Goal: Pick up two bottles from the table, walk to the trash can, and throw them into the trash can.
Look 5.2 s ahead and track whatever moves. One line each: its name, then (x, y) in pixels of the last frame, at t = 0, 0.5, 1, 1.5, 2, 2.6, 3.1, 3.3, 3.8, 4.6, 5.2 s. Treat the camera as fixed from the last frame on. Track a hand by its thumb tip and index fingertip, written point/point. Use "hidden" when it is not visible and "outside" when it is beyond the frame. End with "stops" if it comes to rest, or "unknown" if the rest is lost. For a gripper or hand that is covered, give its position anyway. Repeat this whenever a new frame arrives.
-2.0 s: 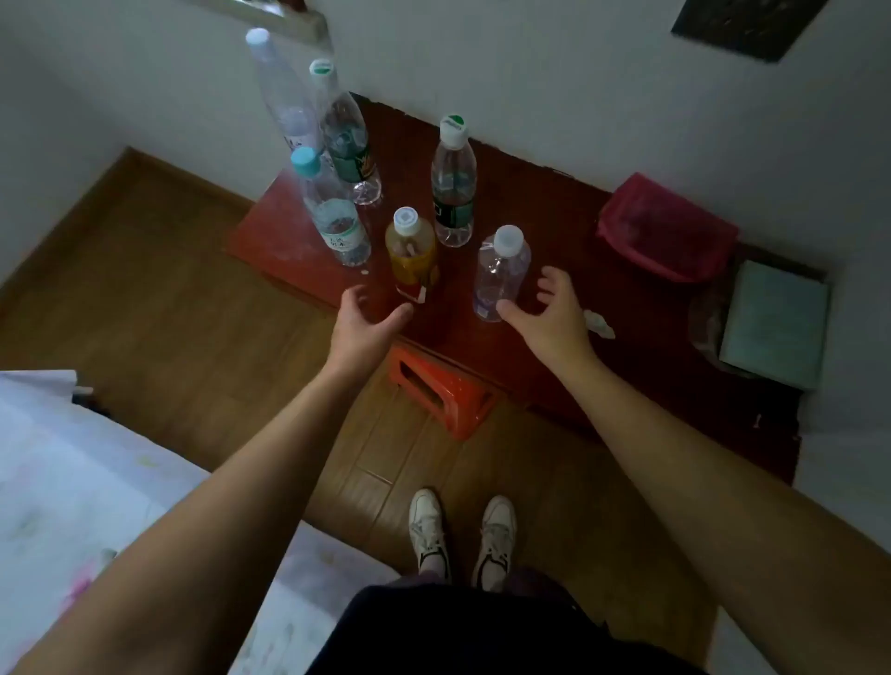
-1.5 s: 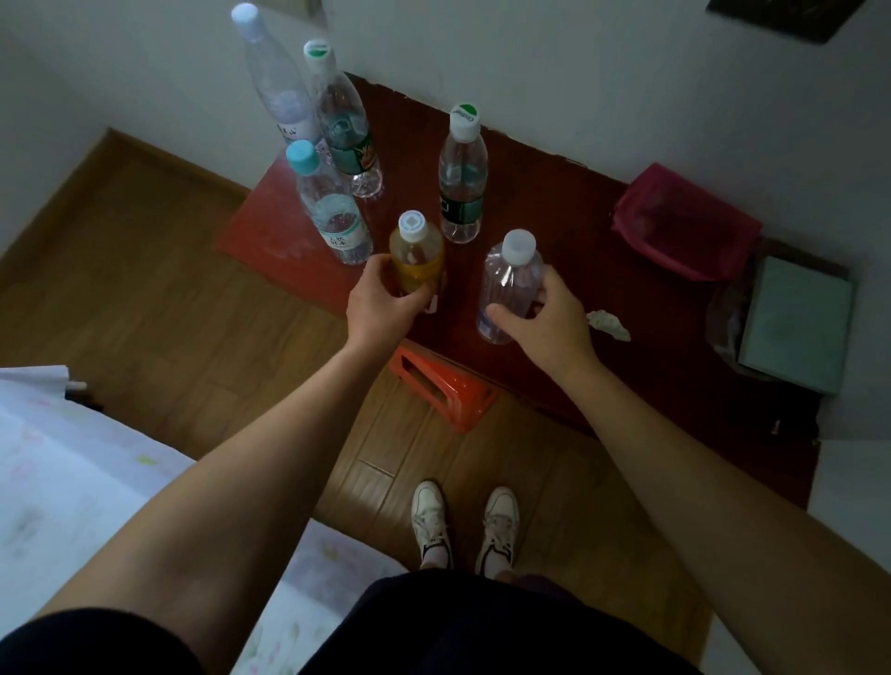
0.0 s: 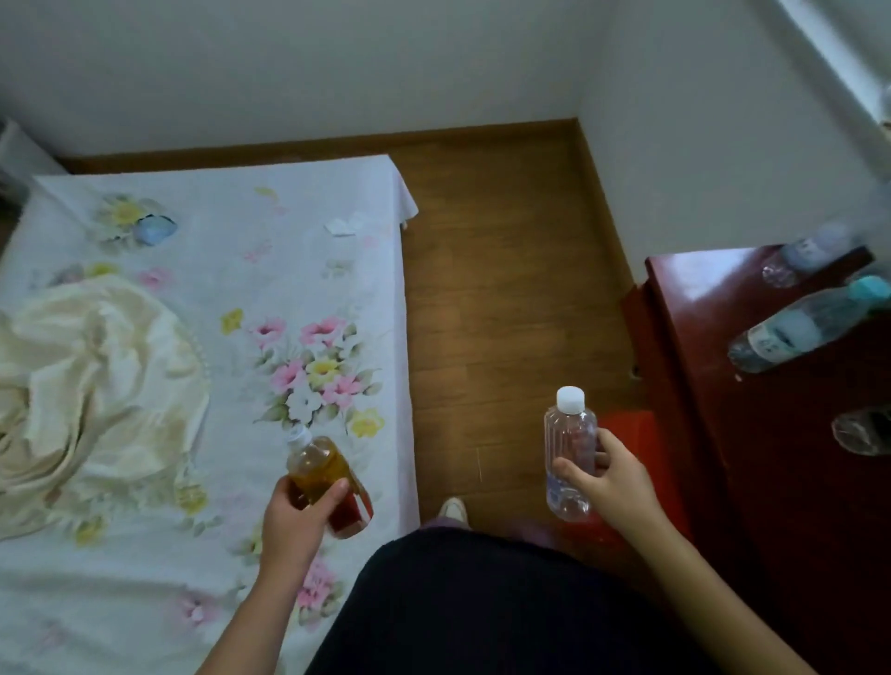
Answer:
amber tea bottle with red label: (329, 483) (410, 282) (364, 214) (379, 85) (368, 31) (306, 50) (225, 20) (190, 33) (110, 61) outside outside
clear bottle with white cap: (571, 455) (603, 291) (519, 92) (518, 11) outside outside outside outside outside outside outside
left hand: (346, 482)/(321, 473) (430, 279)/(406, 269) (382, 200)/(362, 206) (396, 62)/(374, 71) (385, 4)/(361, 14) (313, 12)/(297, 31) outside outside/(172, 6) (89, 6)/(84, 27) outside outside
right hand: (551, 467)/(567, 442) (587, 311)/(598, 300) (508, 116)/(516, 112) (508, 38)/(522, 44) outside outside outside outside outside outside outside

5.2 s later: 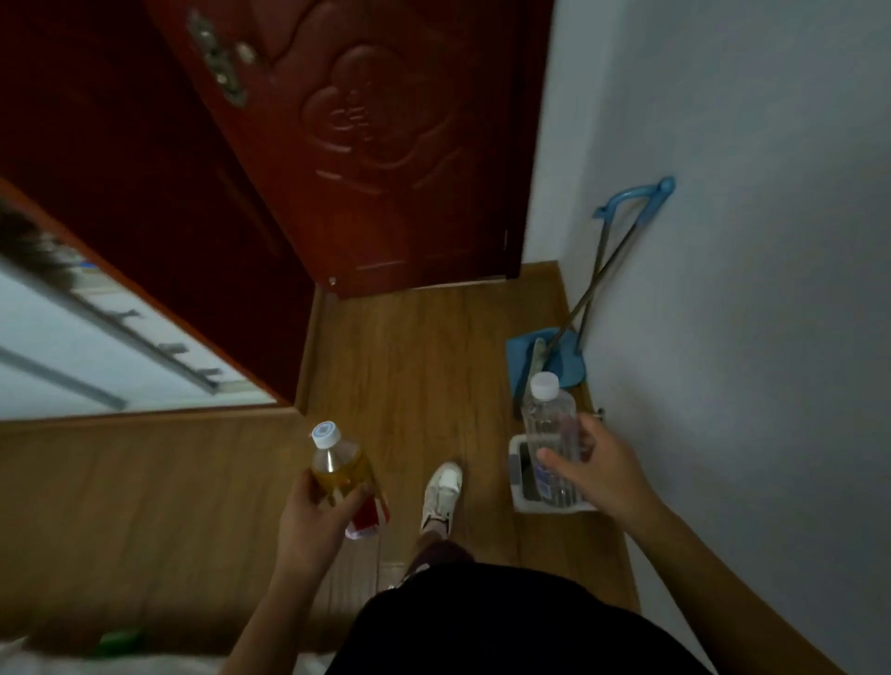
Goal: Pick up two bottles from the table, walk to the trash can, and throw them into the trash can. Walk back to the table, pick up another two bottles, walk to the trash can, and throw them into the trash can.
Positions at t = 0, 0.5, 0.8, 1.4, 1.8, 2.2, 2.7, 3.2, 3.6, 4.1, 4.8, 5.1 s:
amber tea bottle with red label: (348, 482) (472, 333) (519, 367) (528, 441) (534, 456) (531, 461) (557, 491) (557, 491) (557, 491) hidden hidden hidden
clear bottle with white cap: (553, 441) (568, 324) (586, 363) (579, 443) (574, 454) (568, 459) (554, 451) (554, 451) (554, 451) hidden hidden hidden
left hand: (369, 490)/(345, 475) (485, 315)/(481, 296) (531, 350)/(537, 329) (538, 442)/(551, 422) (544, 458)/(554, 440) (536, 455)/(542, 443) (509, 429)/(507, 428) (500, 405)/(495, 409) (527, 430)/(518, 435) (597, 539)/(584, 534) outside outside
right hand: (537, 453)/(553, 427) (549, 370)/(583, 385) (559, 410)/(592, 427) (559, 467)/(579, 480) (547, 472)/(571, 486) (542, 474)/(567, 485) (528, 484)/(548, 492) (510, 532)/(512, 542) (449, 631)/(449, 628) outside outside outside

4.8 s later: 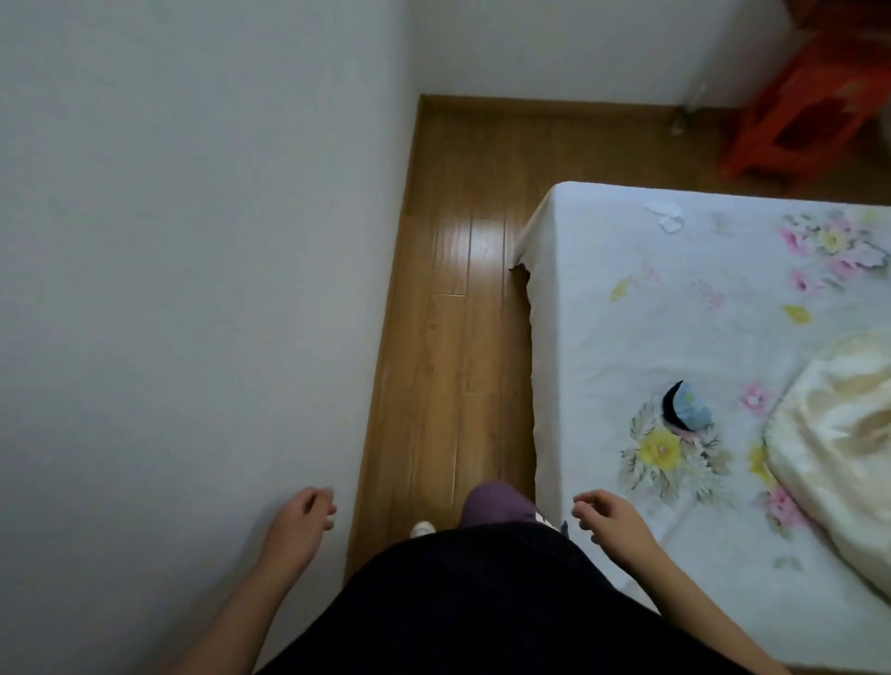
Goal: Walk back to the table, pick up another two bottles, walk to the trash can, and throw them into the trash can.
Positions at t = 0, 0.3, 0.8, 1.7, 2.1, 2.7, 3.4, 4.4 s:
left hand: (329, 495)/(336, 508) (361, 357)/(367, 370) (374, 250)/(380, 260) (425, 69)/(427, 77) (450, 22)/(452, 31) outside outside outside
right hand: (577, 512)/(570, 510) (582, 414)/(578, 414) (536, 198)/(534, 202) (574, 112)/(569, 116) (589, 3)/(587, 8) (668, 55)/(662, 55) (857, 33)/(850, 36) outside

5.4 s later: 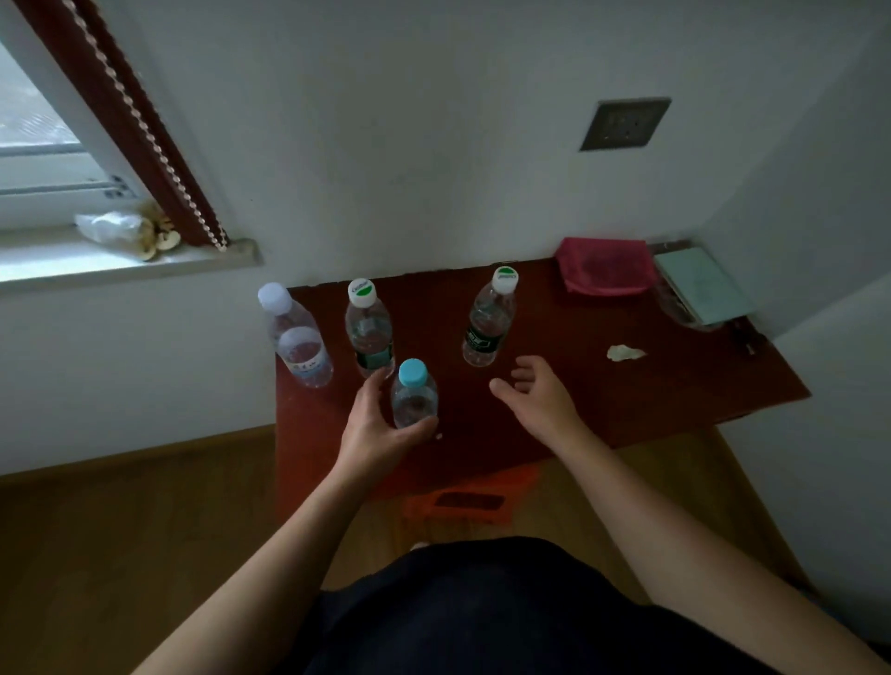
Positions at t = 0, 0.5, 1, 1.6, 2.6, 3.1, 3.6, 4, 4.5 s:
water bottle with blue cap: (414, 398) (352, 414) (253, 493) outside outside outside outside hidden hidden
green-label water bottle: (490, 319) (482, 312) (419, 362) (342, 544) (92, 625) outside outside outside hidden
left hand: (435, 421)/(392, 370) (370, 420)/(346, 397) (283, 491)/(236, 481) outside outside outside outside unknown
right hand: (491, 379)/(514, 361) (458, 321)/(489, 297) (403, 385)/(415, 349) (339, 590)/(325, 544) outside/(39, 638) outside outside outside unknown

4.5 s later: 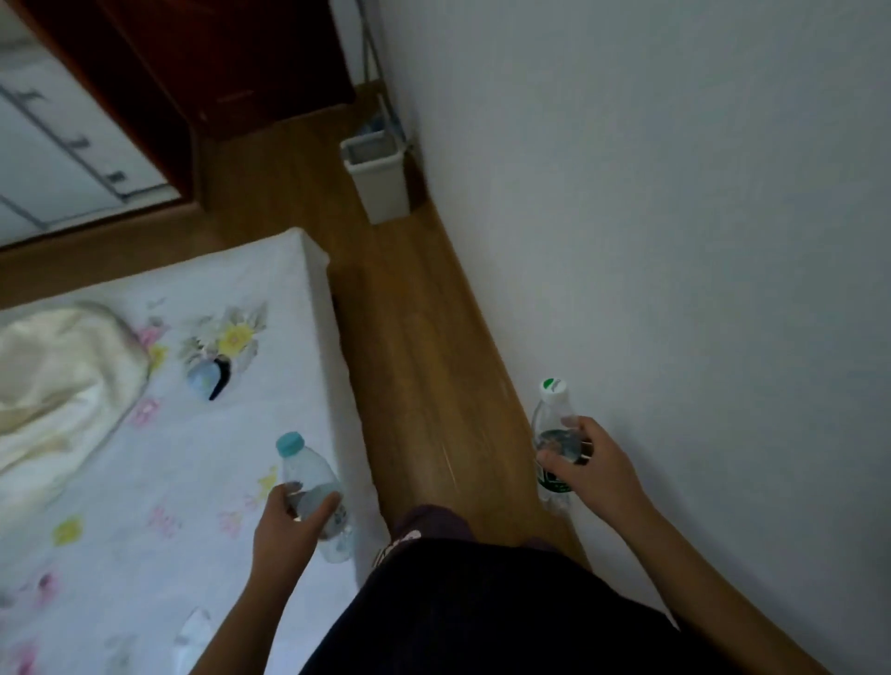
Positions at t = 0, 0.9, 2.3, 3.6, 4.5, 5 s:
water bottle with blue cap: (315, 497) (256, 178) outside outside (362, 111) (362, 110)
green-label water bottle: (555, 444) (448, 223) (337, 44) (347, 65) (369, 143) (370, 138)
left hand: (338, 494)/(306, 489) (280, 213)/(261, 216) (239, 18)/(232, 26) (326, 30)/(340, 25) (363, 137)/(374, 130) (361, 136)/(370, 129)
right hand: (536, 455)/(559, 425) (428, 218)/(447, 210) (322, 36)/(334, 35) (338, 47)/(352, 63) (363, 133)/(369, 138) (363, 126)/(372, 134)

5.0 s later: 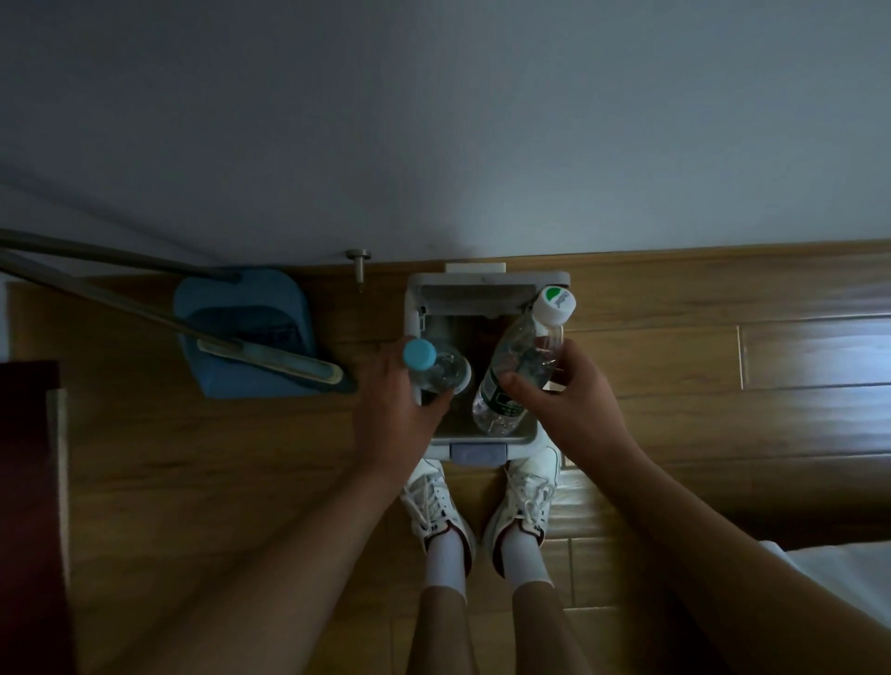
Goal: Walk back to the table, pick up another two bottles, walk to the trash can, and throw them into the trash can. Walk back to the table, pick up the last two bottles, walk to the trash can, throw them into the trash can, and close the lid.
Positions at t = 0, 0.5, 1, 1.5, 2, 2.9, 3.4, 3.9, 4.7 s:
green-label water bottle: (521, 363) (516, 372) (465, 343) (452, 378) (452, 378) hidden hidden hidden hidden
left hand: (452, 392)/(417, 354) (363, 426)/(355, 410) (357, 441)/(355, 434) (336, 468)/(341, 468) outside outside outside outside unknown
right hand: (506, 379)/(526, 354) (495, 387)/(525, 352) (445, 360)/(476, 326) (532, 447)/(526, 439) outside outside outside unknown

